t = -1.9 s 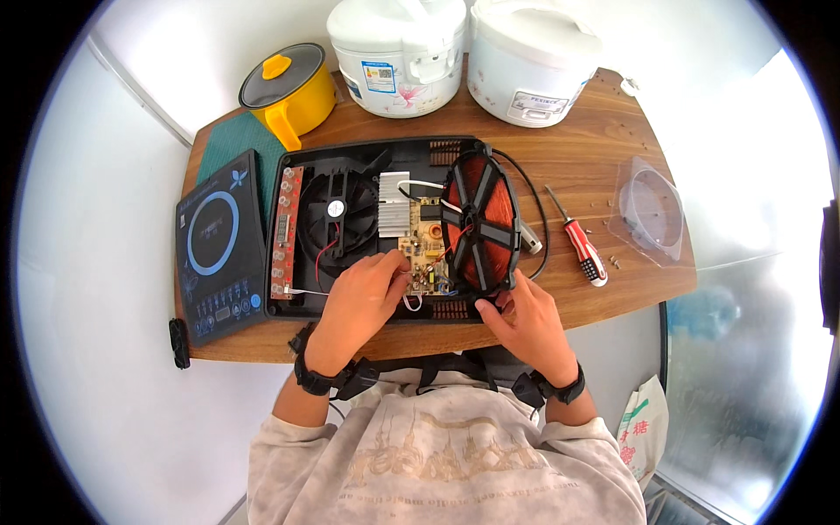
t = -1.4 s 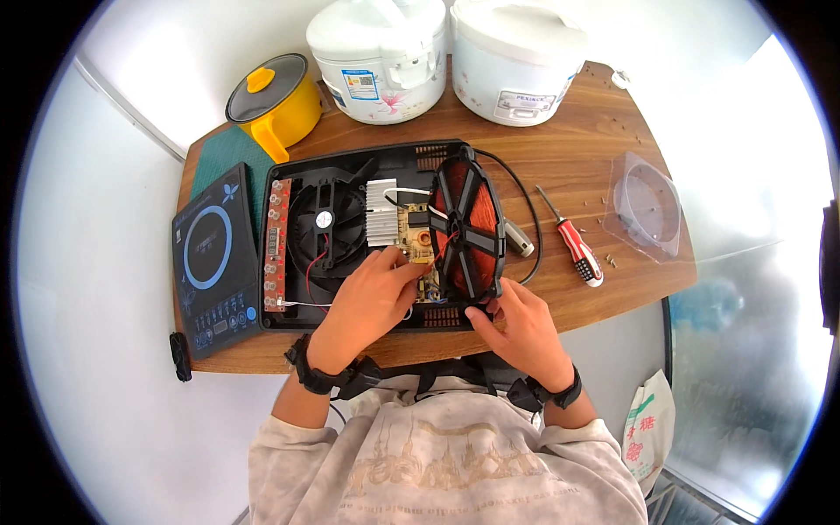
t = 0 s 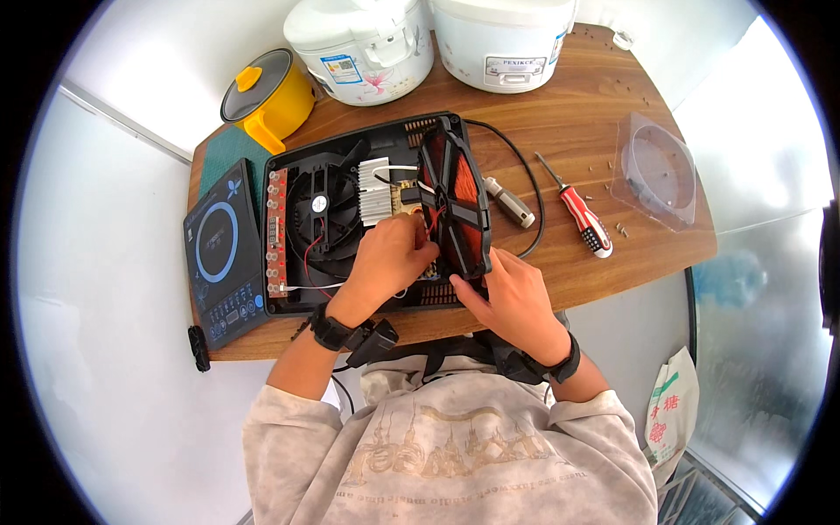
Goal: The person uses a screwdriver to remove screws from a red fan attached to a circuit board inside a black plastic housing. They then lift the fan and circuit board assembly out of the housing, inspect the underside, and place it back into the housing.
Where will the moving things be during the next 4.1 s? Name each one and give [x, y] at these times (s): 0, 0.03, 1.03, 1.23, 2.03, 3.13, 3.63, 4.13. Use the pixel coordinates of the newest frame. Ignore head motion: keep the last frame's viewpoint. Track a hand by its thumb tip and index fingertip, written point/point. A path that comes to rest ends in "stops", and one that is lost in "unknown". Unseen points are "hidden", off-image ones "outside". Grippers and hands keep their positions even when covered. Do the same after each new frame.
copper induction coil in black frame: [454, 203] [455, 204] [445, 205] [443, 206] [444, 205] [449, 202] [402, 211] [364, 219]
left hand: [426, 247]/[414, 241] [426, 246]/[414, 240] [412, 246]/[403, 245] [403, 246]/[402, 242] [411, 246]/[408, 237] [394, 263]/[402, 244] [342, 203]/[348, 180] [313, 237]/[307, 208]
right hand: [454, 279]/[476, 262] [455, 279]/[476, 262] [452, 280]/[469, 266] [451, 281]/[468, 267] [451, 281]/[468, 265] [451, 280]/[470, 268] [425, 285]/[431, 271] [425, 283]/[423, 270]

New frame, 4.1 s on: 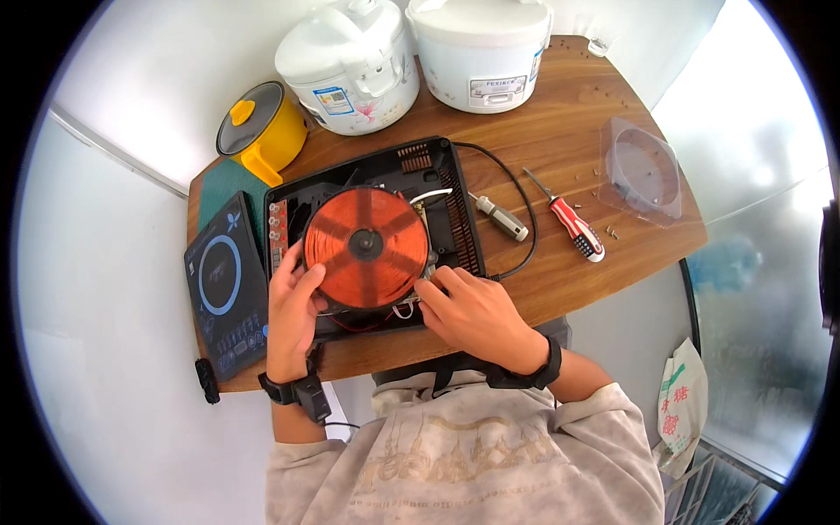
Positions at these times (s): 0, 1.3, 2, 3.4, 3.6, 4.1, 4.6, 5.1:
copper induction coil in black frame: [366, 245] [359, 247] [340, 251] [348, 248] stops
left hand: [318, 265]/[308, 237] [310, 257]/[318, 237] [293, 261]/[301, 246] [299, 260]/[307, 244] unknown
right hand: [429, 302]/[427, 290] [481, 266]/[475, 251] [432, 193]/[413, 174] [422, 195]/[412, 188] [422, 198]/[414, 192] [422, 198]/[411, 188] [424, 195]/[414, 189] [423, 190]/[418, 189]

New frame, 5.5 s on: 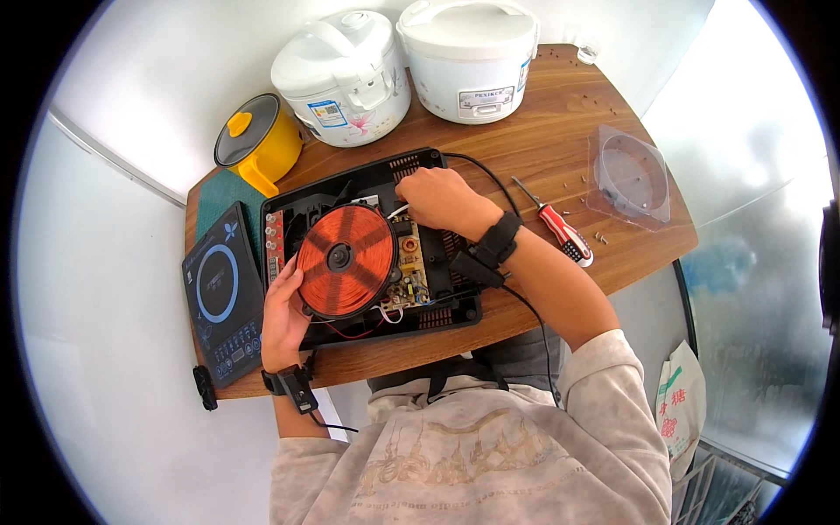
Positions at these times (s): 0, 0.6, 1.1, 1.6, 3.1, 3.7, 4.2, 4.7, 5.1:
copper induction coil in black frame: [344, 259] [343, 258] [344, 259] [346, 260] [369, 250] [378, 247] [409, 243] [413, 245] [428, 250]
left hand: [296, 268]/[300, 252] [296, 269]/[301, 251] [297, 268]/[303, 251] [299, 269]/[305, 251] [338, 273]/[317, 247] [337, 273]/[321, 234] [379, 243]/[386, 207] [261, 282]/[254, 270] [281, 298]/[271, 282]
right hand: [417, 204]/[410, 200] [407, 229]/[403, 204] [415, 251]/[390, 208] [418, 245]/[396, 205] [435, 264]/[444, 256] [447, 265]/[447, 251] [436, 294]/[424, 242] [452, 292]/[427, 247] [466, 287]/[446, 255]

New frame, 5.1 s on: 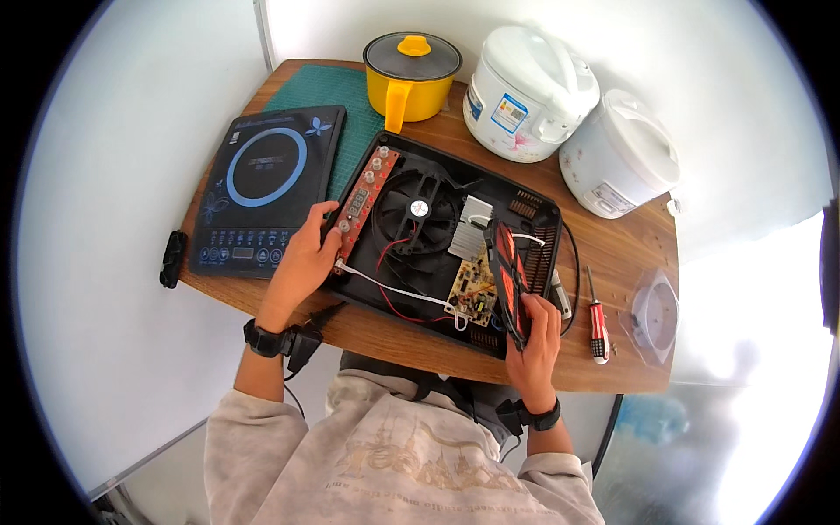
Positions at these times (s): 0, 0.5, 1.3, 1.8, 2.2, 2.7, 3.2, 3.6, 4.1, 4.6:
copper induction coil in black frame: [508, 281] [511, 281] [505, 277] [499, 277] [500, 279] [500, 279] [502, 280] [503, 281] [493, 281] [487, 280]
left hand: [337, 229]/[333, 206] [337, 243]/[338, 219] [351, 252]/[339, 214] [348, 244]/[336, 224] [351, 248]/[341, 225] [332, 233]/[333, 217] [330, 265]/[339, 242] [333, 267]/[338, 242] [334, 264]/[339, 244] [423, 269]/[427, 250]
right hand: [515, 328]/[525, 295] [520, 328]/[528, 295] [522, 326]/[526, 293] [522, 330]/[524, 291] [523, 333]/[523, 294] [521, 336]/[524, 295] [525, 339]/[525, 296] [525, 339]/[525, 296] [511, 336]/[515, 297] [485, 342]/[506, 306]

